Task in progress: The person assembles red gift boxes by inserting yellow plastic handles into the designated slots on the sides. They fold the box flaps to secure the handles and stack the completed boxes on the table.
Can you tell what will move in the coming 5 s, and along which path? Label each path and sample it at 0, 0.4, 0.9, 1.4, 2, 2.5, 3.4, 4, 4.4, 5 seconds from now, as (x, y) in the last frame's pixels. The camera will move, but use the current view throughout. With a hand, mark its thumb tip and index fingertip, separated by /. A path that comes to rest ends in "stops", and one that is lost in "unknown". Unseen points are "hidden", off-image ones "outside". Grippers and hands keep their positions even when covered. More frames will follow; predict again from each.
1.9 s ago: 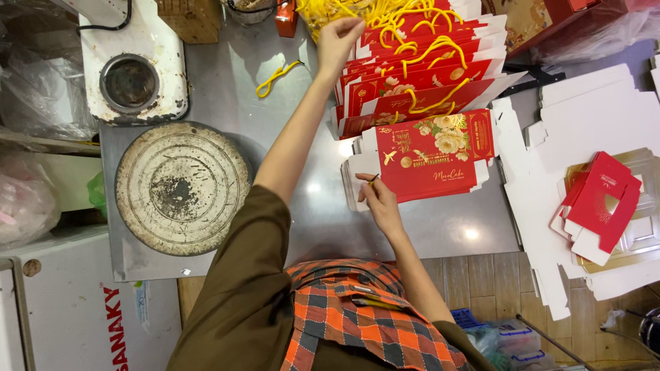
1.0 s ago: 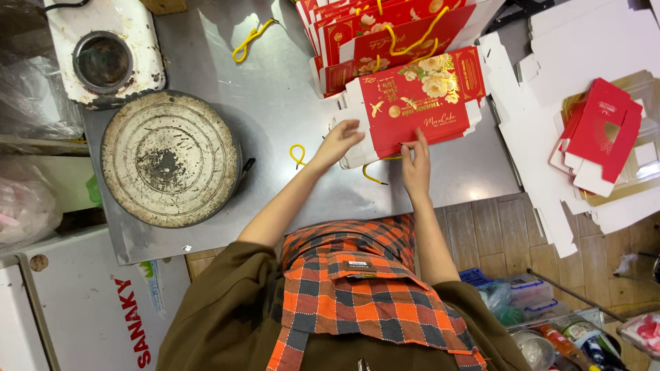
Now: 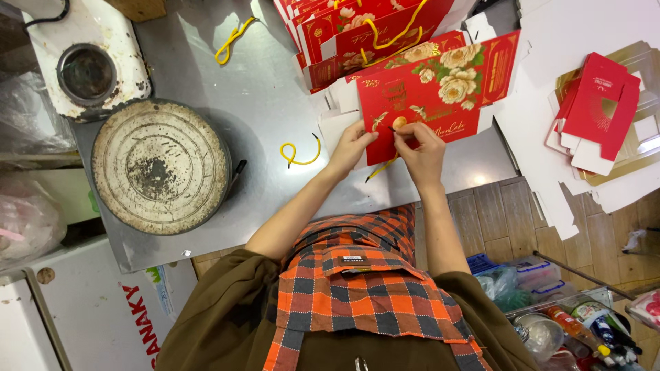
red floral gift box: (428, 95) (422, 83) (406, 99) (405, 105) (405, 121) (357, 120) (365, 126) (362, 125) (367, 128) (357, 134)
yellow cord handle: (386, 165) (382, 156) (387, 164) (393, 173) (382, 176) (401, 135) hidden hidden (322, 158) (314, 151)
left hand: (376, 133)/(383, 125) (356, 129)/(377, 129) (372, 149)/(377, 135) (372, 144)/(377, 143) (364, 150)/(367, 142) (322, 144)/(293, 114) (368, 154)/(360, 152) (368, 154)/(360, 153) (366, 156)/(365, 151) (363, 148)/(360, 149)
right hand: (397, 135)/(400, 131) (398, 139)/(400, 135) (390, 148)/(391, 141) (385, 146)/(389, 138) (381, 154)/(385, 147) (472, 131)/(475, 123) (420, 118)/(439, 110) (412, 117)/(424, 110) (407, 135)/(409, 123) (398, 150)/(392, 140)

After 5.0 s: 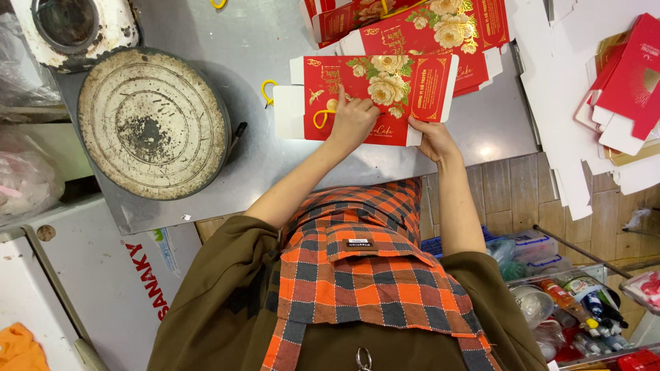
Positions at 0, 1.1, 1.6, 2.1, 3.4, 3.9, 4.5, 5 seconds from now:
red floral gift box: (369, 100) (392, 77) (359, 138) (371, 135) (357, 135) (350, 142) (347, 141) (344, 139)
yellow cord handle: (322, 116) (325, 73) (320, 111) (316, 141) (308, 152) (301, 153) (299, 145) (300, 132)
left hand: (374, 115)/(372, 116) (391, 115)/(384, 91) (374, 171)/(417, 104) (371, 160)/(373, 136) (379, 143)/(370, 139) stops
right hand: (413, 119)/(407, 108) (485, 120)/(440, 87) (432, 125)/(413, 114) (415, 134)/(408, 124) (394, 143)/(392, 130) (388, 152)/(391, 127) (383, 153)/(387, 130) (380, 155)/(384, 133)

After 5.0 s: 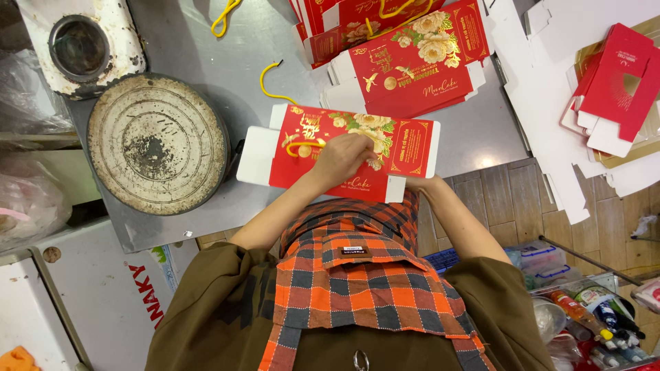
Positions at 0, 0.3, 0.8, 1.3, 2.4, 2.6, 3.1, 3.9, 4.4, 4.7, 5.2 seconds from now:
red floral gift box: (343, 153) (355, 122) (371, 153) (348, 161) (374, 166) (367, 158) (352, 150) (357, 160) (348, 169) (349, 171) (341, 170)
yellow cord handle: (301, 146) (305, 116) (367, 135) (330, 89) hidden hidden hidden hidden hidden hidden hidden
yellow cord handle: (267, 93) (267, 93) (267, 93) (267, 93) (259, 87) (261, 83) hidden hidden hidden hidden (372, 133)
left hand: (375, 154)/(366, 149) (358, 127)/(352, 128) (368, 122)/(363, 125) (333, 74)/(323, 70) (308, 100)/(302, 99) (325, 98)/(323, 92) (361, 114)/(365, 108) (362, 127)/(370, 116) (382, 135)/(373, 132) (383, 143)/(379, 140) (379, 149)/(376, 144)
right hand: (379, 167)/(382, 146) (382, 166)/(381, 150) (389, 187)/(385, 170) (393, 151)/(390, 134) (419, 140)/(412, 142) (407, 129)/(405, 135) (384, 120)/(378, 122) (391, 122)/(381, 129) (392, 135)/(383, 133) (381, 147)/(376, 140) (385, 140)/(377, 140)

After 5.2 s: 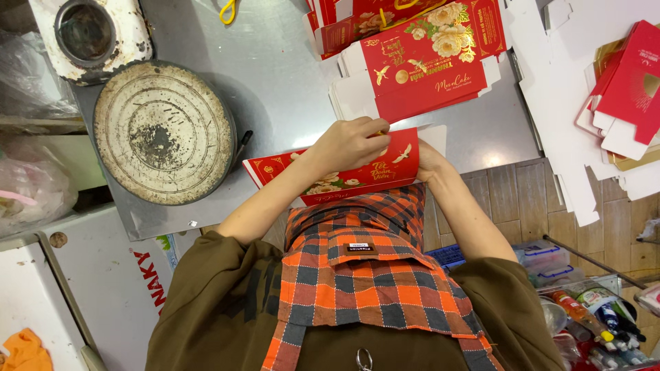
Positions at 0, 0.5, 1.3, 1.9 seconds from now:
red floral gift box: (345, 167) (344, 164) (345, 162) (409, 122)
yellow cord handle: (383, 132) (381, 134) (378, 136) (377, 88)
left hand: (385, 147)/(382, 141) (376, 130)/(370, 126) (383, 123)/(372, 121) (306, 88)/(310, 83)
right hand: (391, 137)/(383, 137) (391, 139)/(385, 137) (404, 140)/(387, 140) (471, 94)/(465, 96)

